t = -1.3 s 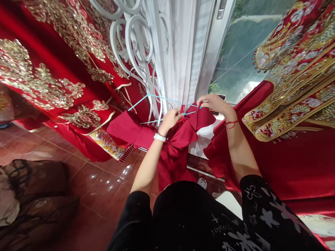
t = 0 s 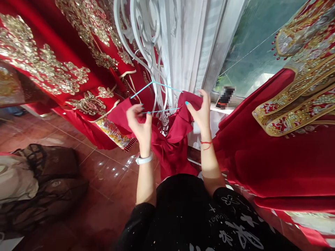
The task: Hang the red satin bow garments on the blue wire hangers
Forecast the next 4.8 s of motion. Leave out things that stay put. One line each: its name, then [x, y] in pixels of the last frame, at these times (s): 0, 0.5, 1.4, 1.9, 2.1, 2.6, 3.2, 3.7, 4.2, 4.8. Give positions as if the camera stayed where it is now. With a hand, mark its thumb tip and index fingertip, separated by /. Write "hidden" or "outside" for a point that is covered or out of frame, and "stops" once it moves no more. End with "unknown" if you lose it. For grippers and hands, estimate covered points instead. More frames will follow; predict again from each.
red satin bow dress: [170, 145] [168, 147] [167, 145] [168, 144] [167, 143] [167, 143] [165, 138] [168, 151] [166, 156] [170, 148]
left hand: [150, 114]/[144, 104] [128, 113]/[127, 97] [125, 109]/[128, 101] [124, 110]/[127, 103] [124, 110]/[127, 103] [124, 111]/[127, 103] [103, 117]/[103, 109] [127, 132]/[132, 127] [131, 137]/[137, 133] [127, 145]/[130, 140]
right hand: [189, 103]/[194, 92] [188, 98]/[185, 92] [189, 99]/[186, 94] [193, 99]/[187, 93] [191, 101]/[187, 94] [191, 98]/[187, 93] [204, 98]/[197, 93] [199, 120]/[194, 120] [195, 127]/[197, 131] [207, 106]/[206, 105]

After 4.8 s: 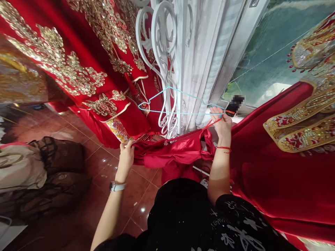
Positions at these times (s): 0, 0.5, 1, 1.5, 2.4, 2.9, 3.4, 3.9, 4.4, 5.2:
red satin bow dress: [175, 153] [180, 153] [182, 157] [175, 155] [171, 151] [170, 151] [172, 149] [173, 153] [173, 154] [168, 152]
blue wire hanger: [175, 103] [176, 104] [160, 110] [163, 105] [171, 108] [171, 106] [168, 106] stops
left hand: [133, 147]/[136, 142] [138, 148]/[137, 148] [147, 155]/[142, 153] unknown
right hand: [216, 115]/[214, 113] [221, 114]/[223, 112] [196, 118]/[195, 119] [193, 115]/[194, 112] [201, 100]/[201, 101] [201, 100]/[201, 101] [198, 101]/[199, 102] [151, 124]/[147, 120] [149, 124]/[147, 124] [148, 124]/[146, 125]

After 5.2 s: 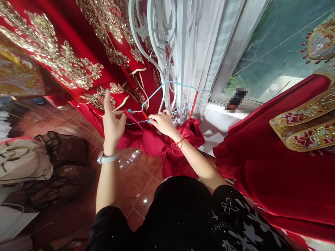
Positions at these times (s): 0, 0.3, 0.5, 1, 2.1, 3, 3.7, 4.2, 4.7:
red satin bow dress: [169, 148] [169, 146] [173, 145] [174, 146] [177, 144] [173, 148] [174, 143] [178, 139] [183, 140]
left hand: [131, 112]/[111, 90] [145, 118]/[141, 104] [140, 125]/[131, 113] [145, 109]/[144, 110] [147, 110]/[146, 113] [128, 121]/[129, 119] [151, 109]/[149, 101] [192, 108]/[193, 100] [199, 103]/[201, 107]
right hand: [149, 120]/[147, 120] [158, 119]/[152, 118] [195, 119]/[191, 114] [214, 121]/[213, 125] [208, 100]/[204, 93] [147, 118]/[146, 120] [203, 107]/[201, 97] [214, 96]/[210, 99] [201, 88]/[196, 87]

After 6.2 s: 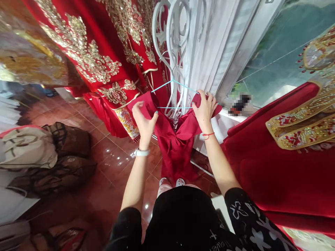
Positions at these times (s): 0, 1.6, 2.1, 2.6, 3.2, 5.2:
red satin bow dress: [175, 141] [177, 139] [175, 134] [176, 140] [177, 141] [189, 148]
left hand: [155, 113]/[145, 104] [141, 101]/[145, 98] unknown
right hand: [196, 104]/[198, 92] [210, 101]/[202, 97] [212, 94]/[206, 94] [210, 108]/[206, 109] [207, 103]/[204, 98] [215, 107]/[228, 91]

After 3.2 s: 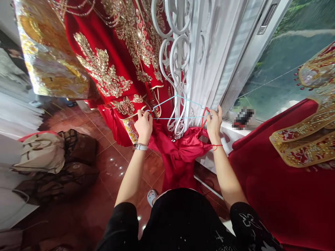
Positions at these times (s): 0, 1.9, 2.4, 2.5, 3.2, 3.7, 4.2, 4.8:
red satin bow dress: [179, 152] [191, 160] [178, 160] [177, 160] [175, 152] [180, 152] [179, 157] [175, 157]
blue wire hanger: [177, 109] [175, 109] [169, 109] [170, 109] [177, 114] [180, 110] [176, 108] [176, 110]
left hand: [151, 116]/[152, 116] [152, 158]/[147, 151] [151, 155]/[139, 145] [149, 153]/[137, 144] [138, 114]/[119, 100] [153, 117]/[146, 96] [151, 148]/[157, 148] [144, 140]/[142, 139]
right hand: [209, 115]/[206, 111] [216, 119]/[229, 105] [191, 115]/[195, 96] [194, 117]/[192, 101] [202, 107]/[209, 113] [202, 106]/[203, 114] [168, 123]/[160, 117] [159, 125]/[156, 128]

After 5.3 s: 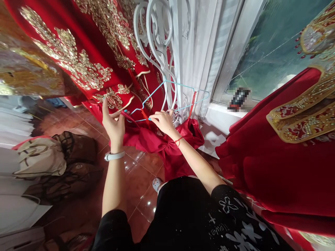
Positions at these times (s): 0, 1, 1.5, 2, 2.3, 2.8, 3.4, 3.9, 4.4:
red satin bow dress: [169, 146] [173, 144] [182, 138] [178, 140] [175, 141] [171, 142] [167, 141] [171, 138] [174, 136]
left hand: [128, 112]/[112, 97] [143, 106]/[145, 107] [147, 107]/[148, 109] [148, 109]/[150, 110] [144, 121]/[131, 110] [142, 121]/[139, 119] [147, 107]/[144, 103] [150, 107]/[150, 99] [153, 104]/[152, 95]
right hand: [150, 117]/[148, 121] [210, 118]/[210, 126] [213, 91]/[210, 91] [205, 101]/[199, 85] [159, 114]/[152, 107] [145, 113]/[146, 114] [151, 114]/[147, 114] [185, 109]/[179, 106] [208, 107]/[207, 106]

